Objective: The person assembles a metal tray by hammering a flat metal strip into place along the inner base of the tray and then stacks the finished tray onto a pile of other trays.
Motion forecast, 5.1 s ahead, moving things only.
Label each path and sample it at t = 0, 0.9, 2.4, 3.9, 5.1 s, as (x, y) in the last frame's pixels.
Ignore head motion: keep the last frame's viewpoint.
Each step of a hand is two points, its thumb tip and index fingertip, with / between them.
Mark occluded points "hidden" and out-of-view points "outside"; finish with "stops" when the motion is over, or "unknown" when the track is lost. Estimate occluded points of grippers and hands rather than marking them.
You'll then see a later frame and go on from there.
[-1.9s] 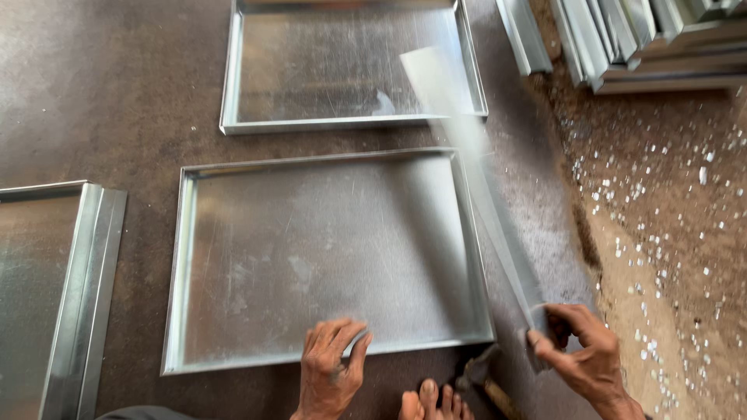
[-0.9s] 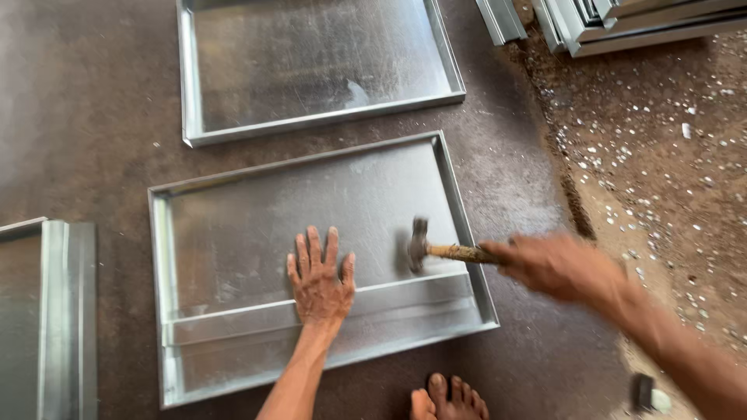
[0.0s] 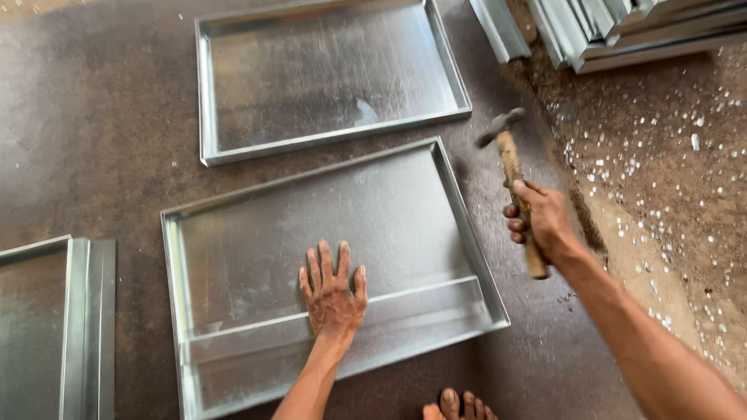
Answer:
shallow metal tray: (329, 274) (325, 261) (316, 263) (334, 268) (322, 269)
flat metal strip: (334, 322) (334, 322) (334, 322) (337, 286) (334, 292)
wooden-handled hammer: (516, 187) (510, 192) (501, 210) (537, 213) (518, 209)
left hand: (360, 271)/(343, 245) (422, 139)/(404, 134) (180, 345)/(159, 302) (176, 344)/(177, 303) (196, 345)/(186, 313)
right hand: (515, 190)/(508, 188) (515, 204)/(516, 192) (449, 313)/(448, 267) (570, 288)/(576, 287) (473, 247)/(482, 250)

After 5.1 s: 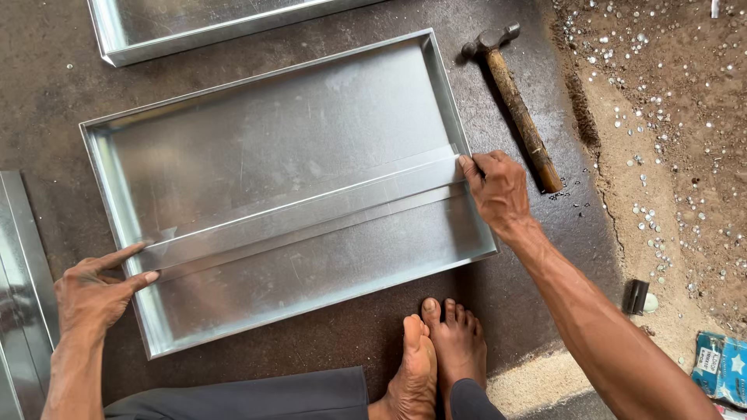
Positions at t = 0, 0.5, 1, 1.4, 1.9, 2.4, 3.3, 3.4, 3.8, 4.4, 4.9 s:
flat metal strip: (306, 217) (289, 215) (289, 215) (289, 215) (289, 215) (289, 215) (289, 215) (289, 215) (289, 215) (298, 211) (316, 210)
wooden-handled hammer: (517, 111) (517, 111) (517, 111) (516, 97) (520, 114) (462, 165) (470, 195) (472, 205) (565, 304) (542, 307) (542, 307)
short dark metal punch: (635, 296) (609, 260) (555, 290) (466, 222) (394, 105) (404, 121) (398, 115) (391, 114) (275, 172) (116, 264) (145, 265)
left hand: (155, 282)/(135, 250) (176, 268)/(145, 232) (524, 298)/(567, 270) (438, 218)/(460, 204) (401, 111)/(397, 94) (419, 125)/(411, 109) (412, 124)/(401, 115) (400, 117)/(391, 113) (299, 166)/(296, 180) (154, 274)/(136, 241) (178, 276)/(162, 246)
right hand: (462, 162)/(471, 165) (585, 248)/(596, 241) (556, 281)/(545, 272) (505, 144)/(533, 130) (541, 188)/(535, 205) (499, 223)/(497, 249) (452, 285)/(458, 280) (499, 263)/(495, 270) (417, 319)/(425, 297) (503, 189)/(501, 178) (485, 198)/(494, 198)

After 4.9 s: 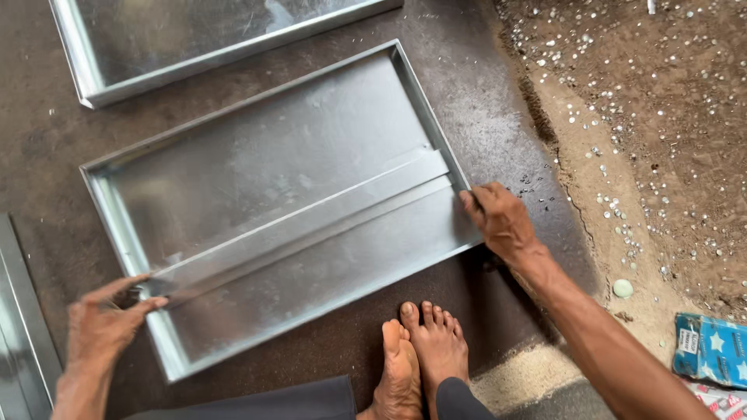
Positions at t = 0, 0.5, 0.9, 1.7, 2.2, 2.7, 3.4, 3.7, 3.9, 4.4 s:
shallow metal tray: (284, 210) (283, 202) (283, 202) (283, 202) (283, 202) (283, 202) (285, 190) (277, 194) (287, 189) (289, 167)
flat metal strip: (299, 225) (287, 216) stops
wooden-handled hammer: (514, 280) (514, 280) (527, 301) (686, 307) (546, 279) (521, 319) outside stops
short dark metal punch: (128, 296) (118, 297) (397, 167) (452, 170) (421, 136) (336, 224) (321, 276) (308, 283) (305, 282) (238, 214)
left hand: (164, 304)/(145, 276) (157, 289)/(121, 273) (412, 172)/(407, 147) (452, 182)/(460, 167) (428, 142)/(423, 130) (358, 240)/(345, 230) (335, 286)/(310, 270) (330, 290)/(302, 280) (322, 294)/(296, 280) (292, 266)/(244, 234)
right hand: (461, 199)/(470, 198) (499, 231)/(510, 218) (554, 345)/(568, 341) (407, 329)/(414, 303) (404, 334)/(411, 303) (399, 329)/(402, 303) (511, 252)/(517, 243) (536, 231)/(548, 221) (543, 229)/(551, 228) (344, 232)/(345, 218)

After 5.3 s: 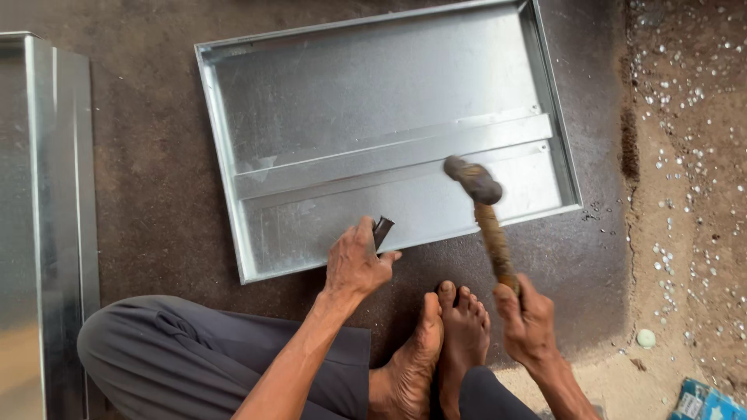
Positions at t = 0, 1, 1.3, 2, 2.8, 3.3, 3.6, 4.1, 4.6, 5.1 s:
wooden-handled hammer: (493, 239) (664, 246) (486, 225) (465, 230) (706, 299) (518, 234) (654, 187) (474, 230) (525, 184) (496, 289)
short dark metal punch: (382, 232) (365, 153) (211, 221) (202, 218) (431, 171) (427, 178) (430, 178) (374, 106) (375, 99) (380, 124)
left hand: (397, 253)/(375, 237) (376, 162)/(374, 166) (254, 222)/(214, 223) (254, 227)/(215, 223) (426, 177)/(440, 165) (419, 176)/(434, 161) (419, 174)/(438, 171) (378, 107)/(370, 84) (373, 105)/(369, 87) (392, 131)/(386, 118)
right hand: (501, 287)/(499, 296) (603, 315)/(575, 288) (503, 285)/(495, 300) (481, 280)/(481, 301) (633, 317)/(591, 309) (513, 286)/(506, 304) (602, 283)/(562, 287) (495, 276)/(489, 295) (531, 254)/(515, 283) (435, 307)/(448, 301)

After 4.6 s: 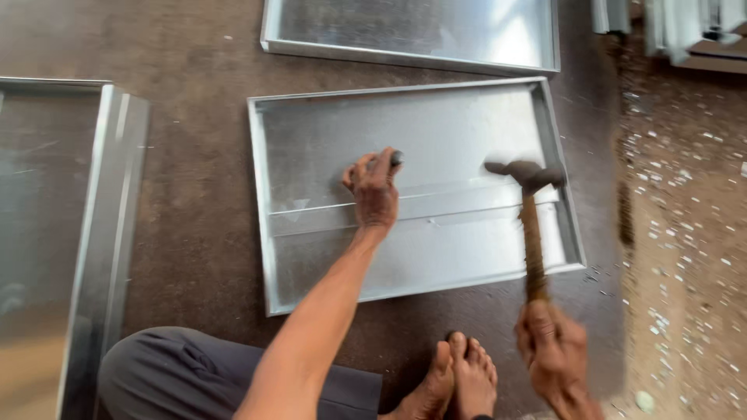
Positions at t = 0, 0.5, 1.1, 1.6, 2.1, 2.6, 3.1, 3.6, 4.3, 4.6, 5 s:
shallow metal tray: (411, 191) (411, 191) (515, 283) (281, 127) (354, 199) (352, 187) (330, 199) (341, 191) (351, 194) stops
wooden-handled hammer: (532, 243) (504, 343) (515, 360) (515, 360) (515, 360) (515, 360) (515, 360) (515, 360) (515, 360) (520, 374) (523, 365)
short dark metal punch: (394, 161) (399, 184) (457, 369) (457, 369) (471, 309) (563, 330) (622, 280) (622, 280) (622, 280) (584, 238) (543, 191)
left hand: (392, 166)/(389, 150) (408, 189)/(404, 178) (543, 330)/(513, 251) (335, 375)/(250, 231) (286, 282)/(315, 297) (394, 293)/(364, 282) (360, 319)/(331, 315) (361, 316)/(342, 312) (445, 293)/(439, 277) (601, 286)/(599, 280) (533, 203)/(533, 193)
right hand: (540, 309)/(526, 337) (443, 360)/(456, 354) (485, 324)/(507, 292) (560, 282)/(590, 271) (460, 319)/(478, 296) (560, 325)/(564, 319) (579, 253)/(579, 248) (464, 194)/(476, 202) (527, 260)/(530, 254) (540, 380)/(565, 362) (559, 408)/(564, 399)

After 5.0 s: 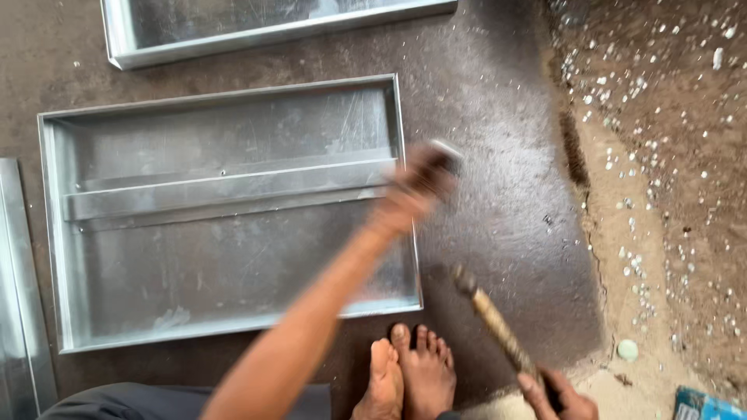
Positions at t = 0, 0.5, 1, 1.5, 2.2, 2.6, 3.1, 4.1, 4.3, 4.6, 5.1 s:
shallow metal tray: (231, 212) (231, 212) (231, 212) (231, 212) (231, 212) (231, 212) (246, 219) (246, 212) stops
wooden-handled hammer: (500, 327) (449, 204) (456, 203) (437, 200) (521, 319) (521, 319) (509, 295) (496, 248) (683, 339) (489, 232) (461, 273)
short dark metal punch: (441, 157) (357, 119) (388, 149) (348, 126) (366, 243) (367, 294) (402, 296) (400, 150) (409, 167) (406, 171) (373, 127)
left hand: (445, 169)/(450, 155) (370, 130)/(362, 116) (394, 159)/(396, 145) (361, 133)/(354, 121) (393, 258)/(370, 248) (389, 312)/(368, 293) (407, 306)/(394, 297) (413, 159)/(411, 141) (418, 182)/(421, 167) (418, 185)/(418, 172) (388, 136)/(378, 121)
right hand: (523, 375)/(532, 363) (455, 246)/(454, 269) (475, 252)/(477, 268) (440, 264)/(451, 274) (554, 232)/(563, 223) (526, 224)/(529, 215) (484, 276)/(503, 255) (467, 285)/(467, 287) (483, 306)/(485, 296) (431, 344)/(439, 327) (474, 331)/(473, 322)

